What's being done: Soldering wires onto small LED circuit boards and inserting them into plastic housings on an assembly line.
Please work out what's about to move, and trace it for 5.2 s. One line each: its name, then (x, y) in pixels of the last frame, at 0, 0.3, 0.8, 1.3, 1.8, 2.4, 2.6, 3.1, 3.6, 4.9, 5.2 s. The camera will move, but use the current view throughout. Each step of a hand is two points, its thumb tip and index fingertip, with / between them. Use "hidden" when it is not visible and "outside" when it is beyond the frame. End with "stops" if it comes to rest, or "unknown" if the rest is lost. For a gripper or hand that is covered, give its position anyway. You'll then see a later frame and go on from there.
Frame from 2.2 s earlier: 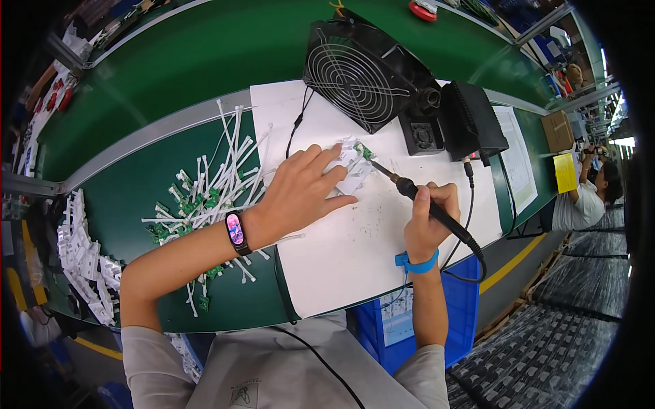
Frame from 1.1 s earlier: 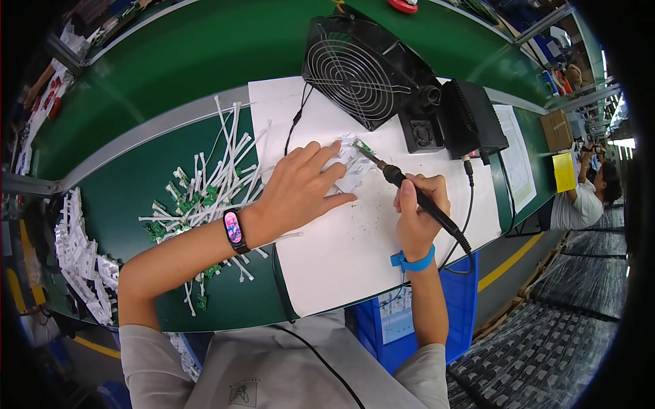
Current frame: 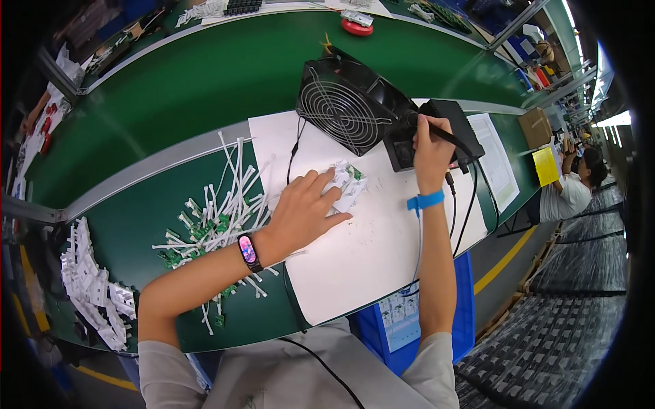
black soldering iron: (428, 127) (421, 120) (425, 125) (425, 125) (425, 125) (425, 125) (425, 125) (425, 125) (425, 125) (428, 127) (449, 135)
white plastic housing with wired green board: (346, 185) (336, 189) (174, 178) (45, 197) stops
white plastic housing: (122, 300) (122, 300) (122, 300) (122, 300) (126, 303) (138, 251) (150, 224) (173, 219) (183, 217) (306, 161) (310, 153)
small green circuit board with white wire: hidden hidden hidden hidden (202, 165) (195, 162) (190, 215) (191, 207) (207, 202) (316, 150) (318, 147)
white plastic housing: hidden hidden hidden hidden hidden (144, 295) (158, 258) stops
left hand: (344, 216)/(333, 195) (342, 218)/(331, 195) (244, 165)/(227, 145) (126, 216)/(109, 183) (136, 323)/(119, 280) (153, 267)/(132, 230) (169, 238)/(144, 201) (190, 234)/(164, 195) (201, 233)/(183, 192) (313, 155)/(303, 148) (316, 153)/(304, 135)
right hand: (423, 116)/(422, 123) (411, 108)/(416, 117) (390, 162)/(397, 172) (212, 235)/(209, 225) (211, 171)/(210, 167) (207, 167)/(204, 161) (193, 220)/(196, 216) (195, 208)/(199, 206) (213, 198)/(212, 195) (419, 115)/(418, 115) (447, 129)/(449, 126)

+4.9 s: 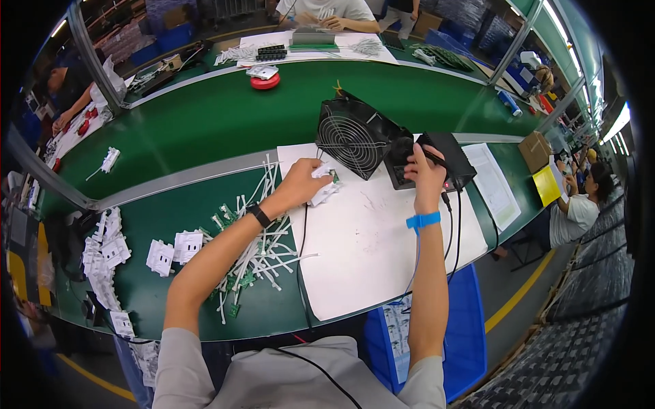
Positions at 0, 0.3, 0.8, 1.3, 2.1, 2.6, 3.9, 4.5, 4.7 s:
black soldering iron: (424, 152) (439, 156) (404, 204) (386, 191) (379, 193) (384, 193) (381, 200) (388, 195) (374, 191)
small green circuit board with white wire: (334, 176) (335, 174) (342, 182) (338, 189) (339, 189) (338, 188) (336, 190) (341, 177) (343, 176)
left hand: (331, 179)/(323, 175) (334, 178)/(324, 164) (332, 185)/(331, 164) (316, 205)/(333, 184) (315, 207)/(334, 185) (314, 206)/(334, 186) (308, 202)/(333, 187) (328, 203)/(331, 184) (332, 201)/(333, 184)
right hand: (417, 144)/(418, 145) (439, 152)/(442, 150) (414, 200)/(416, 200) (388, 189)/(392, 190) (382, 190)/(386, 193) (387, 190)/(393, 192) (384, 197)/(388, 200) (389, 195)/(395, 197) (375, 193)/(384, 194)

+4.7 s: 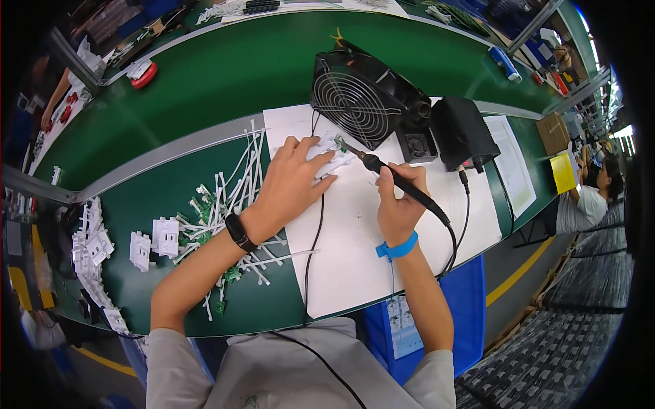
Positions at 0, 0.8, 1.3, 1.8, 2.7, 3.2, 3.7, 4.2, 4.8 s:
black soldering iron: (380, 168) (371, 164) (378, 164) (383, 171) (430, 176) (480, 140) (443, 116) stops
white plastic housing: (331, 155) (319, 152) (317, 151) (316, 150) (319, 148) (315, 148) (317, 148) (307, 153) (154, 93)
right hand: (381, 169)/(391, 170) (373, 164)/(380, 167) (387, 160)/(390, 168) (390, 167)/(396, 175) (447, 173)/(446, 183) (493, 138)/(486, 145) (429, 104)/(434, 110) (429, 131)/(435, 129) (391, 178)/(385, 180)

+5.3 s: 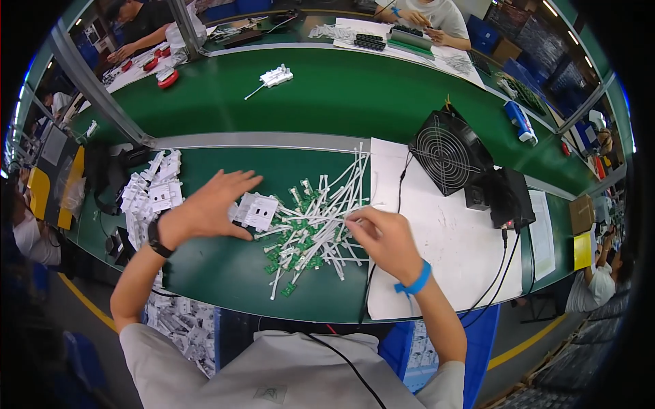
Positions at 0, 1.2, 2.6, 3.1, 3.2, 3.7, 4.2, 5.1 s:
black soldering iron: (497, 186) (497, 186) (497, 186) (497, 186) (497, 186) (500, 180) (515, 242) (454, 209)
white plastic housing: (237, 212) (271, 183) (344, 169) (392, 193) (397, 198) (415, 202) (419, 195) (412, 186)
small green circuit board with white wire: (343, 219) (292, 175) (360, 165) (399, 190) (405, 192) (422, 196) (423, 195) (417, 191)
left hand: (247, 235)/(258, 176) (268, 152)/(296, 178) (351, 156)/(340, 152) (399, 189)/(390, 181) (408, 198)/(398, 188) (422, 203)/(412, 182) (417, 198)/(422, 173) (399, 197)/(416, 186)
right hand: (356, 223)/(356, 218) (303, 176)/(304, 171) (367, 196)/(366, 177) (411, 218)/(415, 209) (453, 208)/(452, 213) (491, 173)/(497, 174) (511, 238)/(519, 240) (447, 203)/(451, 206)

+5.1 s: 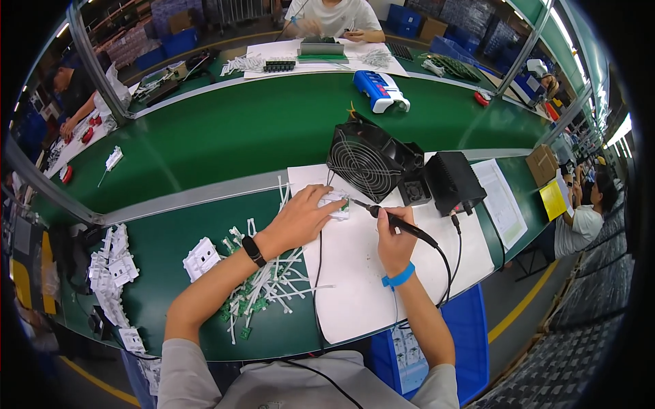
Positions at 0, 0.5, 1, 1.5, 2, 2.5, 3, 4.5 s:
black soldering iron: (384, 216) (384, 212) (410, 208) (410, 199) (414, 205) (391, 221) (391, 218) (383, 222)
white plastic housing: (334, 206) (336, 206) (341, 193) (334, 187) (343, 190) (333, 207) (332, 206) (342, 211)
left hand: (328, 217)/(342, 201) (328, 217)/(344, 201) (333, 217)/(347, 202) (334, 214)/(346, 198) (332, 213)/(348, 198) (323, 220)/(341, 203) (321, 223)/(340, 203) (335, 234)/(339, 213)
right hand: (377, 210)/(383, 211) (380, 207)/(385, 209) (404, 197)/(404, 201) (401, 181)/(398, 187) (402, 189)/(400, 196) (392, 216)/(396, 220) (393, 217)/(397, 223) (383, 220)/(389, 225)

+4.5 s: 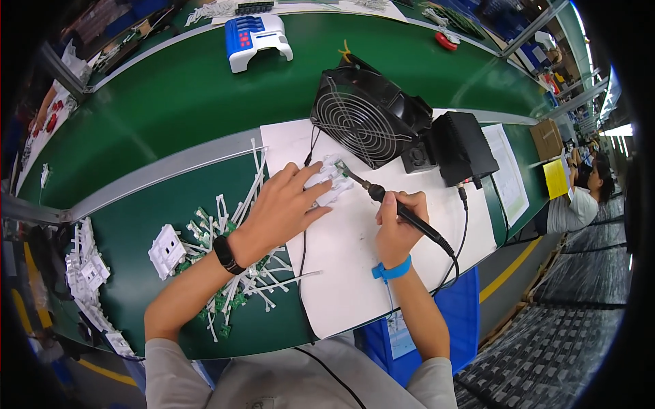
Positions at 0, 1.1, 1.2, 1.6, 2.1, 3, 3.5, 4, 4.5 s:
black soldering iron: (384, 198) (393, 199) (395, 199) (391, 204) (391, 205) (454, 136) (443, 126) (440, 128) (449, 139)
right hand: (382, 192)/(389, 199) (401, 190)/(403, 205) (401, 192)/(404, 205) (398, 197)/(403, 212) (396, 197)/(401, 213) (448, 120)/(450, 131) (429, 117)/(441, 115) (433, 118)/(434, 124) (441, 128)/(445, 136)

